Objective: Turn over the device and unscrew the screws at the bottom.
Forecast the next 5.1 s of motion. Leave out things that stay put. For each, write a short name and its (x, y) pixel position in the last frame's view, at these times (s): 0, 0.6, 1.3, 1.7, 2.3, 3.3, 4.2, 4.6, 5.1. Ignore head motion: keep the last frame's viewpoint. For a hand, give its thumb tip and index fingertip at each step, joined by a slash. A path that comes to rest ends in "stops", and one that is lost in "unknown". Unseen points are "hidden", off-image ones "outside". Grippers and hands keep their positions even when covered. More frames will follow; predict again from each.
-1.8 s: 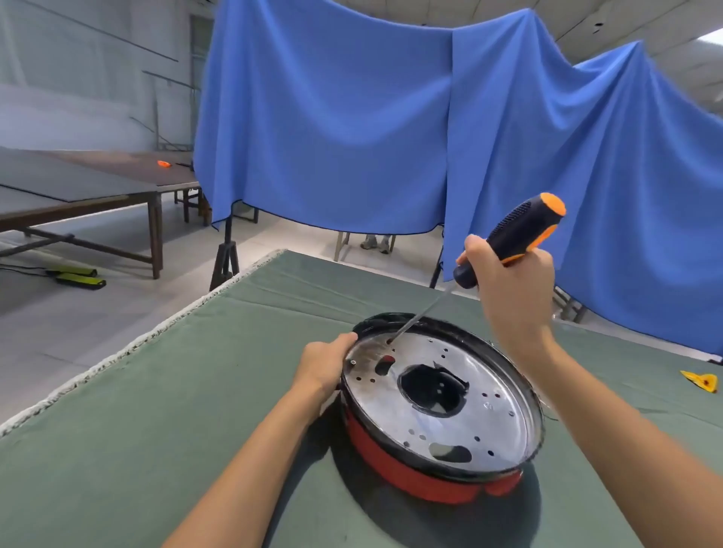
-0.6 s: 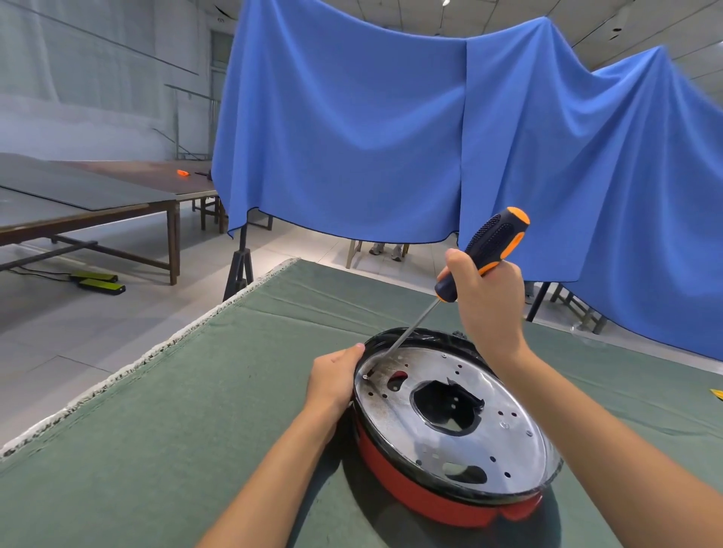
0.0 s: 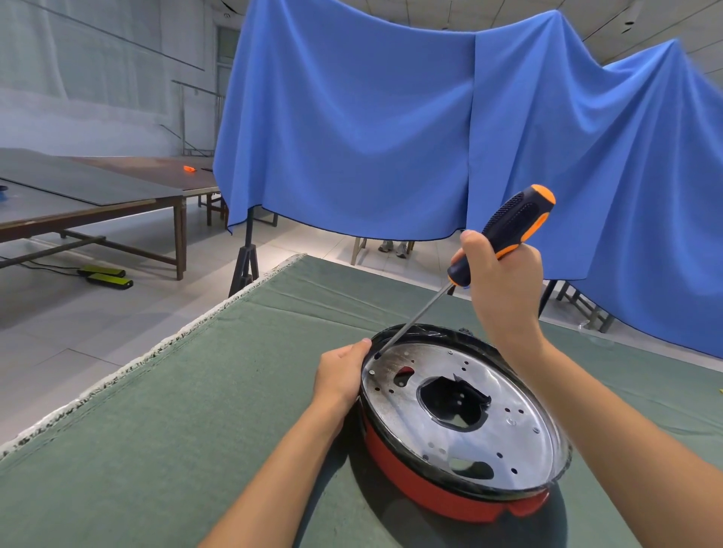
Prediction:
black and orange screwdriver: (474, 259) (464, 274) (420, 247) (397, 245) (416, 254) (410, 257) (421, 254) (402, 250) (407, 253)
left hand: (368, 341)/(379, 360) (368, 341)/(377, 360) (376, 343)/(390, 327) (386, 338)/(388, 333) (388, 345)/(395, 337) (371, 370)/(389, 359) (373, 359)/(393, 359) stops
right hand: (470, 236)/(452, 266) (456, 250)/(443, 272) (406, 226)/(413, 244) (377, 221)/(397, 242) (416, 185)/(443, 195) (408, 211)/(418, 218) (454, 194)/(437, 206) (380, 192)/(412, 201) (385, 189)/(409, 198)

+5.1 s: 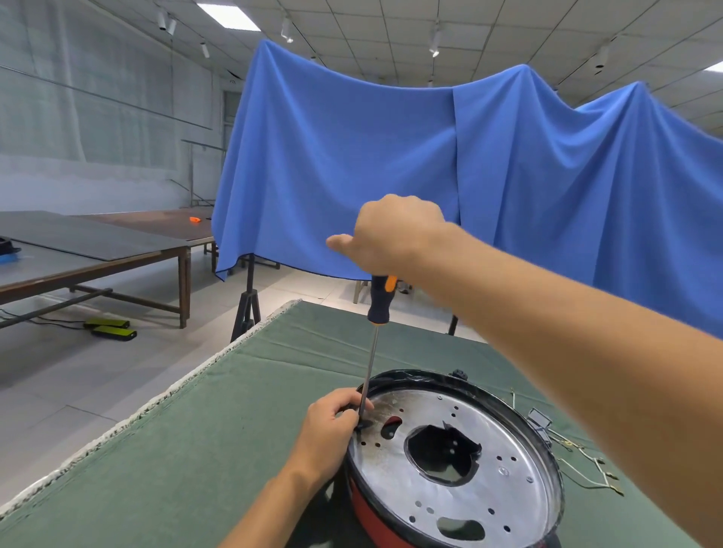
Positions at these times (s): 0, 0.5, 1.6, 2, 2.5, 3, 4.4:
black and orange screwdriver: (380, 305) (374, 306) (375, 306) (388, 309) (382, 308) (378, 310) (406, 315)
right hand: (355, 245)/(377, 254) (373, 242)/(377, 247) (343, 253)/(356, 252) (382, 263)/(392, 264) (348, 243)/(387, 250) (366, 251)/(373, 257) (395, 271)/(404, 265)

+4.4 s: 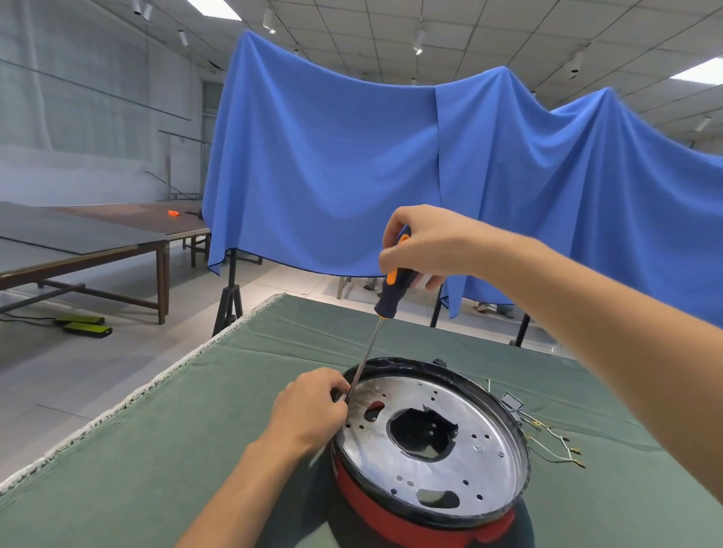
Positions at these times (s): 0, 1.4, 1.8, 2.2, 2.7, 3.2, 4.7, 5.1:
black and orange screwdriver: (389, 303) (419, 295) (441, 318) (401, 371) (386, 396) (384, 392) (400, 380) (449, 356)
left hand: (340, 399)/(352, 394) (342, 399)/(346, 404) (327, 407)/(345, 407) (346, 371)/(345, 371) (293, 397)/(298, 397) (303, 377)/(312, 373) (383, 373)/(395, 350) (415, 350)/(416, 362)
right hand: (378, 261)/(387, 255) (431, 237)/(435, 235) (460, 293)/(472, 290) (415, 378)/(433, 371) (391, 425)/(393, 398) (387, 423)/(394, 397) (413, 392)/(412, 376) (464, 347)/(467, 333)

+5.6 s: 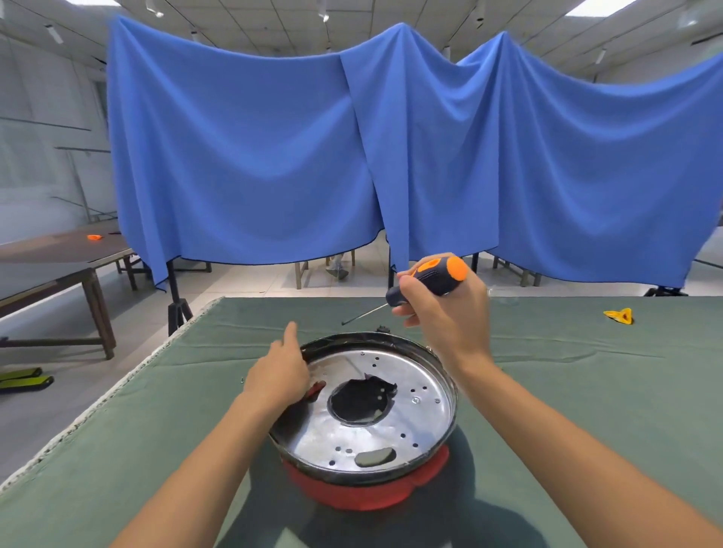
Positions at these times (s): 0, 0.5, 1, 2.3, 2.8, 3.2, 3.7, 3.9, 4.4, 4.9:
black and orange screwdriver: (404, 293) (368, 277) (364, 284) (344, 300) (332, 275) (328, 266) (320, 267) (320, 268) (317, 270) (325, 270)
round red cooker base with metal plate: (364, 415) (369, 420) (381, 429) (385, 432) (386, 429) (387, 423) stops
left hand: (301, 359)/(292, 320) (275, 366)/(275, 376) (300, 371)/(303, 354) (295, 384)/(315, 374) (296, 382)/(313, 382) (317, 341)/(312, 332) (332, 329)/(336, 345) (331, 342)/(332, 336) (321, 364)/(326, 348) (317, 363)/(331, 344)
right hand: (402, 281)/(410, 284) (366, 259)/(376, 262) (362, 252)/(373, 259) (337, 265)/(355, 273) (323, 244)/(341, 252) (316, 239)/(328, 234) (299, 211)/(323, 205) (303, 204)/(321, 213) (294, 211)/(324, 219) (310, 209)/(329, 221)

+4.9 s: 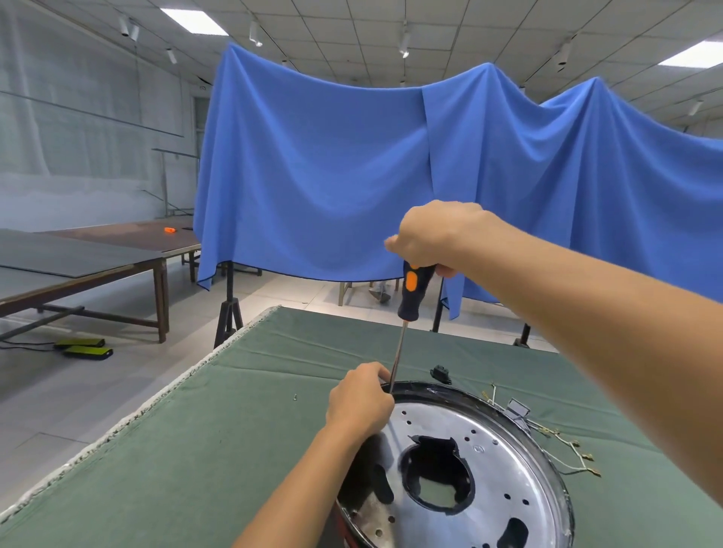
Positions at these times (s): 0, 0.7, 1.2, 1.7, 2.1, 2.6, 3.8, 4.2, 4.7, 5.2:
left hand: (377, 396)/(393, 379) (374, 394)/(391, 380) (376, 394)/(389, 379) (373, 394)/(390, 382) (375, 390)/(389, 378) (376, 396)/(394, 376) (357, 394)/(387, 388) (358, 394)/(388, 389) (359, 393)/(387, 387) (368, 402)/(388, 400)
right hand: (403, 239)/(423, 254) (414, 255)/(412, 261) (409, 252)/(411, 259) (411, 259)/(406, 258) (423, 247)/(442, 259) (429, 246)/(443, 256) (379, 246)/(403, 256) (395, 245)/(423, 260) (426, 245)/(430, 251) (415, 250)/(409, 245)

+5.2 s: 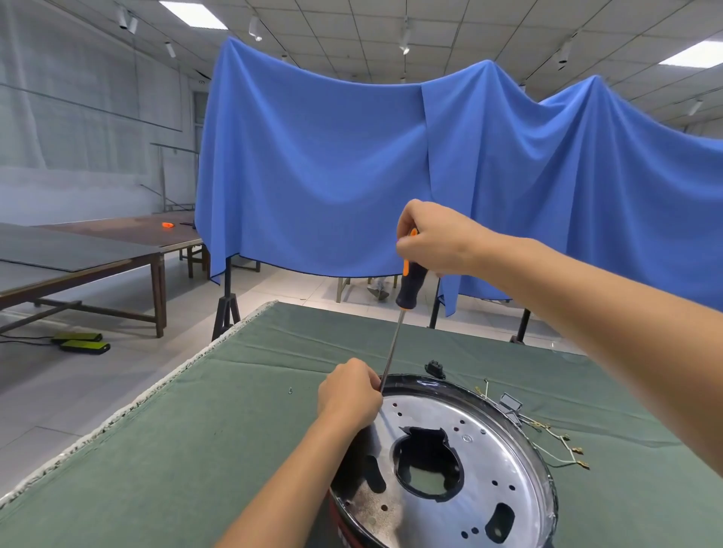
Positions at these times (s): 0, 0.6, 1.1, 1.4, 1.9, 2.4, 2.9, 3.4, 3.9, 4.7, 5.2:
black and orange screwdriver: (408, 294) (402, 295) (407, 297) (389, 295) (424, 258) (409, 347) (397, 383) (392, 387) (390, 385) (391, 386) (395, 379)
round red cooker base with metal plate: (441, 472) (439, 473) (441, 474) (441, 474) (440, 475) (427, 462) (434, 481) (432, 488) stops
left hand: (362, 395)/(381, 393) (356, 394)/(378, 393) (365, 397)/(376, 401) (364, 396)/(373, 401) (364, 392)/(374, 395) (366, 378)/(365, 382) (344, 354)/(350, 354) (292, 385)/(303, 381) (280, 377)/(286, 378) (282, 385)/(289, 378) (357, 379)/(361, 382)
right hand: (408, 244)/(403, 240) (378, 245)/(398, 248) (398, 243)/(404, 228) (355, 249)/(382, 236) (424, 206)/(434, 193) (409, 331)/(435, 326) (392, 388)/(406, 374) (391, 401)/(403, 386) (389, 403)/(401, 389) (390, 406)/(402, 391) (400, 392)/(407, 380)

